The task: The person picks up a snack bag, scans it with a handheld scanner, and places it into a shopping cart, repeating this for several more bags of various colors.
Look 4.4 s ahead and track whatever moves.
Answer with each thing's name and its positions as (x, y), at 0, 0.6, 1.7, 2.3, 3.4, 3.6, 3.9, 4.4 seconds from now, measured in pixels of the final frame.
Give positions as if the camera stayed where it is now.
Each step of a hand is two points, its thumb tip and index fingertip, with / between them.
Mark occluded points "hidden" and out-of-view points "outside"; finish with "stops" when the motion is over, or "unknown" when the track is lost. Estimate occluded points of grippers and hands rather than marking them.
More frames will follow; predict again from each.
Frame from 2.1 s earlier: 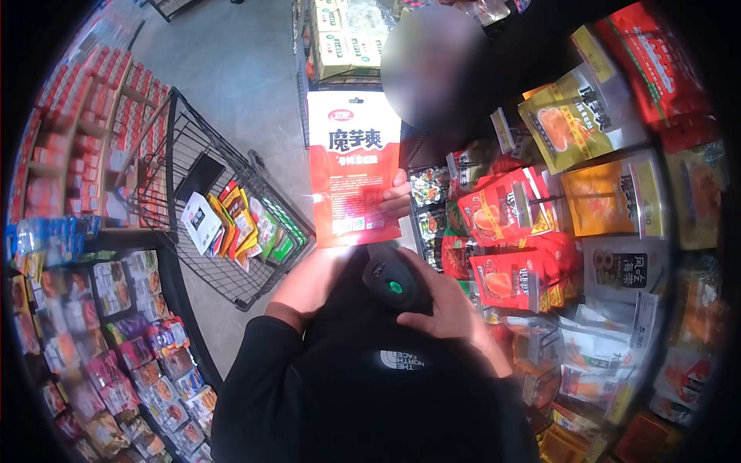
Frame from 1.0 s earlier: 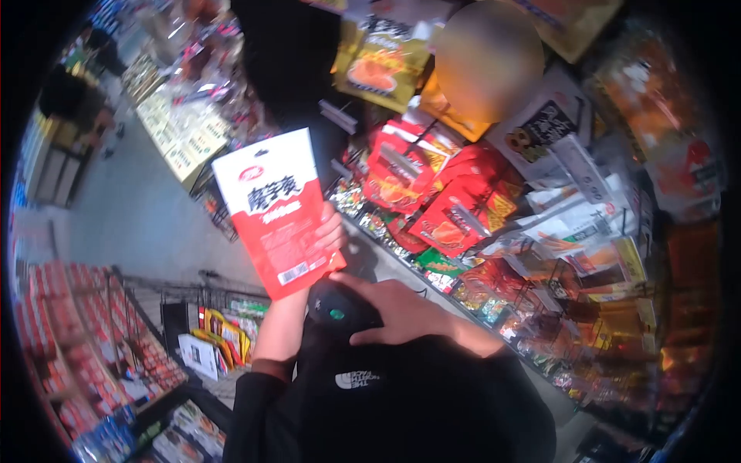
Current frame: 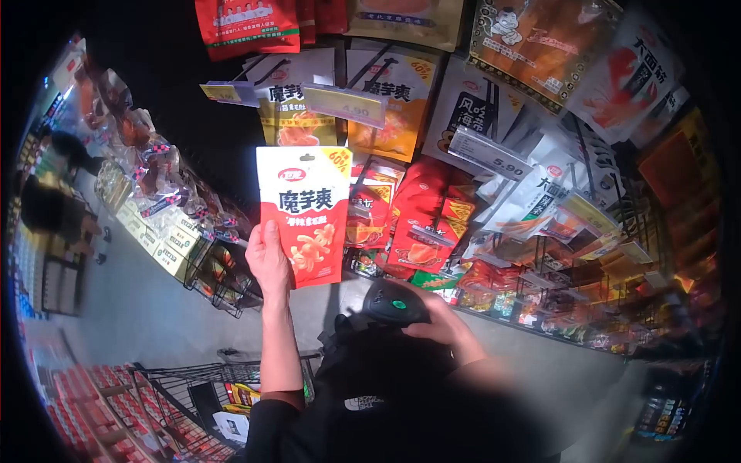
red and white konjac snack bag: (304, 216) (232, 325) (227, 426) stops
gold and white konjac snack bag: (295, 106) (295, 106) (295, 106) (295, 106) (285, 126) (258, 154) (193, 262) (196, 313)
black handheld barcode scanner: (394, 304) (347, 323) (257, 339) (298, 308) (361, 295) (357, 294) (360, 292) (291, 331)
left hand: (269, 224)/(279, 223) (244, 330)/(239, 313) (250, 412)/(245, 418) (241, 259)/(240, 253) (251, 149)/(252, 147) (223, 179)/(224, 174) (195, 248)/(206, 246) (210, 287)/(233, 293)
right hand: (406, 333)/(392, 281) (364, 341)/(342, 305) (251, 351)/(265, 327) (311, 327)/(292, 291) (371, 318)/(357, 275) (371, 318)/(354, 273) (383, 317)/(344, 272) (316, 357)/(278, 307)

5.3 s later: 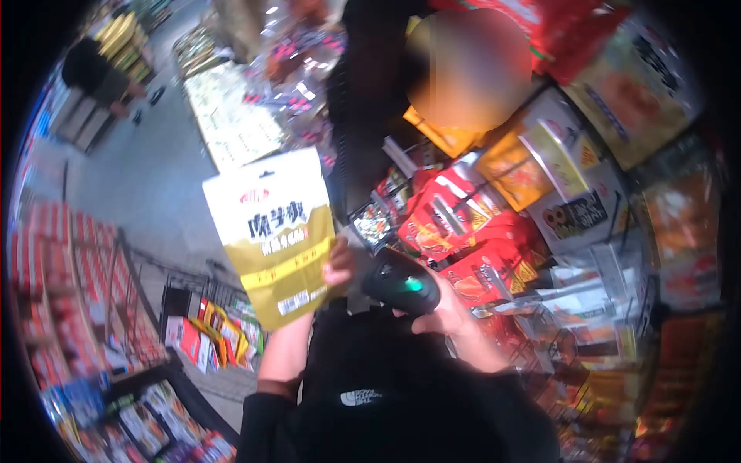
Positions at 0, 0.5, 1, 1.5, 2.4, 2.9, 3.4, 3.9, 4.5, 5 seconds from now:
gold and white konjac snack bag: (276, 240) (325, 222) (325, 194) (380, 207) (454, 180) (454, 121) (450, 97) (460, 103) (469, 96) (462, 113)
black handheld barcode scanner: (403, 282) (432, 272) (383, 311) (425, 301) (473, 234) (472, 174) (463, 160) (485, 151) (484, 146) (452, 288)
left hand: (303, 229)/(325, 249) (342, 224)/(363, 239) (342, 196)/(365, 220) (339, 197)/(353, 204) (460, 126)/(457, 120) (437, 78)/(435, 72) (428, 60)/(424, 56) (445, 51)/(440, 49) (480, 59)/(476, 48) (410, 153)/(400, 139)
right hand: (405, 330)/(389, 264) (417, 314)/(425, 244) (393, 351)/(389, 275) (405, 331)/(412, 270) (461, 262)/(465, 226) (463, 202)/(465, 168) (455, 189)/(461, 153) (473, 173)/(484, 121) (478, 166)/(479, 138) (453, 319)/(448, 270)

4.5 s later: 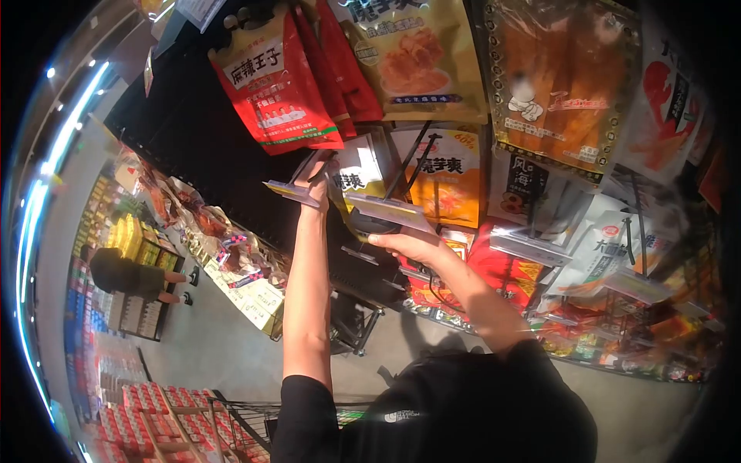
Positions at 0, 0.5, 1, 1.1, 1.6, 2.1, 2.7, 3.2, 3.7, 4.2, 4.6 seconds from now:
red and white konjac snack bag: (297, 456) (297, 456) (297, 456) (297, 456) (297, 456) (298, 458) outside (319, 447) (366, 448) (353, 458) (349, 462)
black handheld barcode scanner: (373, 222) (421, 343) (400, 397) (399, 405) (370, 446) (383, 448) (358, 450) (342, 461) outside outside outside
black wire shopping cart: (255, 431) (255, 431) (290, 452) (288, 453) (292, 453) (305, 442) stops
left hand: (331, 156)/(326, 147) (342, 260)/(328, 256) (369, 449)/(360, 449) (367, 451)/(357, 451) (379, 455)/(379, 451) (313, 450)/(300, 454) outside outside (358, 428)/(373, 421) (361, 437)/(377, 444) (358, 442)/(374, 446)
right hand: (373, 244)/(371, 217) (429, 368)/(414, 329) (415, 410)/(404, 398) (412, 418)/(400, 405) (379, 456)/(377, 450) (391, 462)/(390, 454) outside/(364, 455) outside/(337, 454) outside outside outside

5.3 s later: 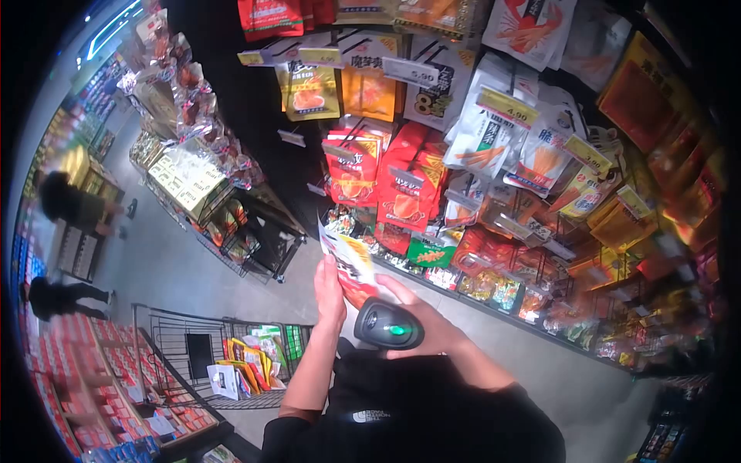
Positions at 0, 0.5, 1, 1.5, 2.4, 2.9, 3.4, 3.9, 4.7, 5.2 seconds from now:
red and white konjac snack bag: (352, 266) (359, 206) (333, 95) (322, 92) (365, 79) (367, 87) stops
white kelp snack bag with black label: (222, 381) (222, 381) (222, 381) (222, 381) (222, 381) (222, 381) (222, 381) (222, 381) (227, 378) (207, 363)
black handheld barcode scanner: (389, 325) (392, 248) (404, 209) (397, 204) (403, 199) (418, 225) (403, 303) (356, 319) (309, 342) (281, 325)
left hand: (328, 256)/(340, 257) (348, 192)/(345, 179) (327, 82)/(329, 79) (315, 79)/(318, 68) (355, 57)/(346, 56) (345, 111)/(333, 97) (296, 343)/(284, 338) (293, 363)/(288, 364) (236, 382)/(238, 383) (190, 378)/(190, 368)
right hand: (387, 356)/(372, 303) (388, 281)/(384, 229) (389, 227)/(403, 198) (384, 219)/(397, 197) (389, 215)/(403, 192) (404, 242)/(419, 215) (402, 325)/(398, 295) (358, 343)/(358, 327) (312, 362)/(314, 348) (286, 346)/(286, 335)

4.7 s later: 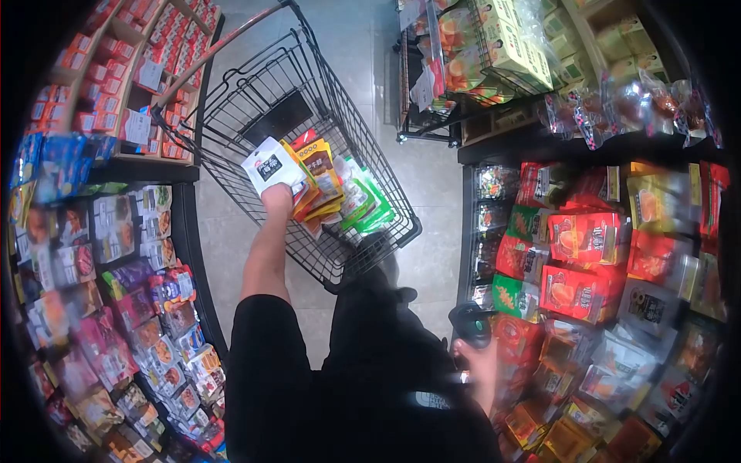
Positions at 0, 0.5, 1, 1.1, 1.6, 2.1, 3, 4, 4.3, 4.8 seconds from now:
white kelp snack bag with black label: (273, 169) (338, 203) (508, 338) (518, 342) (565, 349) (541, 356) (554, 366) (582, 322) (580, 324) (558, 338)
black handheld barcode scanner: (470, 325) (491, 309) (528, 365) (529, 371) (541, 393) (508, 404) (551, 373) (508, 386) (514, 387) (532, 411)
left hand: (284, 188)/(282, 189) (308, 211)/(317, 190) (503, 310)/(515, 297) (526, 319)/(524, 317) (528, 282)/(526, 284) (558, 319)/(567, 333) (565, 358)/(562, 367) (593, 305)/(598, 303) (592, 305)/(596, 306) (571, 313)/(568, 324)
right hand: (454, 343)/(464, 331) (473, 328)/(480, 317) (517, 388)/(523, 343) (515, 393)/(525, 352) (524, 406)/(543, 378) (502, 412)/(523, 399) (540, 380)/(547, 366) (483, 405)/(530, 370) (491, 405)/(535, 371) (513, 424)/(541, 397)

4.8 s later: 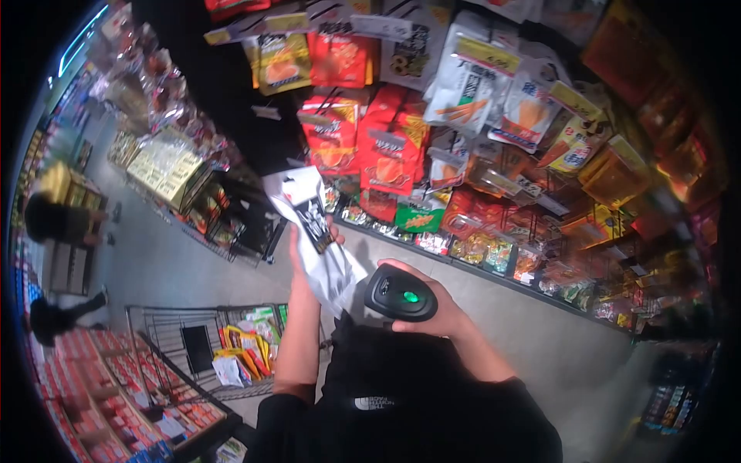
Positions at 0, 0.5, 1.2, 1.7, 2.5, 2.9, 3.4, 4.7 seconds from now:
white kelp snack bag with black label: (317, 237) (377, 198) (388, 89) (388, 85) (409, 66) (404, 53) stops
black handheld barcode scanner: (401, 294) (427, 235) (416, 113) (418, 108) (435, 112) (425, 148) (429, 254) (427, 389)
black wire shopping cart: (218, 347) (218, 347) (218, 347) (218, 347) (218, 347) (218, 347) (218, 347) (232, 338)
left hand: (293, 219)/(324, 212) (369, 191)/(358, 171) (376, 35)/(374, 34) (373, 28)/(367, 29) (389, 29)/(392, 22) (399, 33)/(393, 20) (315, 213)/(306, 199) (303, 364)/(293, 354)
right hand: (392, 332)/(386, 274) (421, 269)/(415, 225) (399, 135)/(411, 105) (396, 129)/(410, 98) (411, 129)/(431, 96) (408, 166)/(425, 127) (435, 281)/(420, 244) (421, 410)/(422, 382)

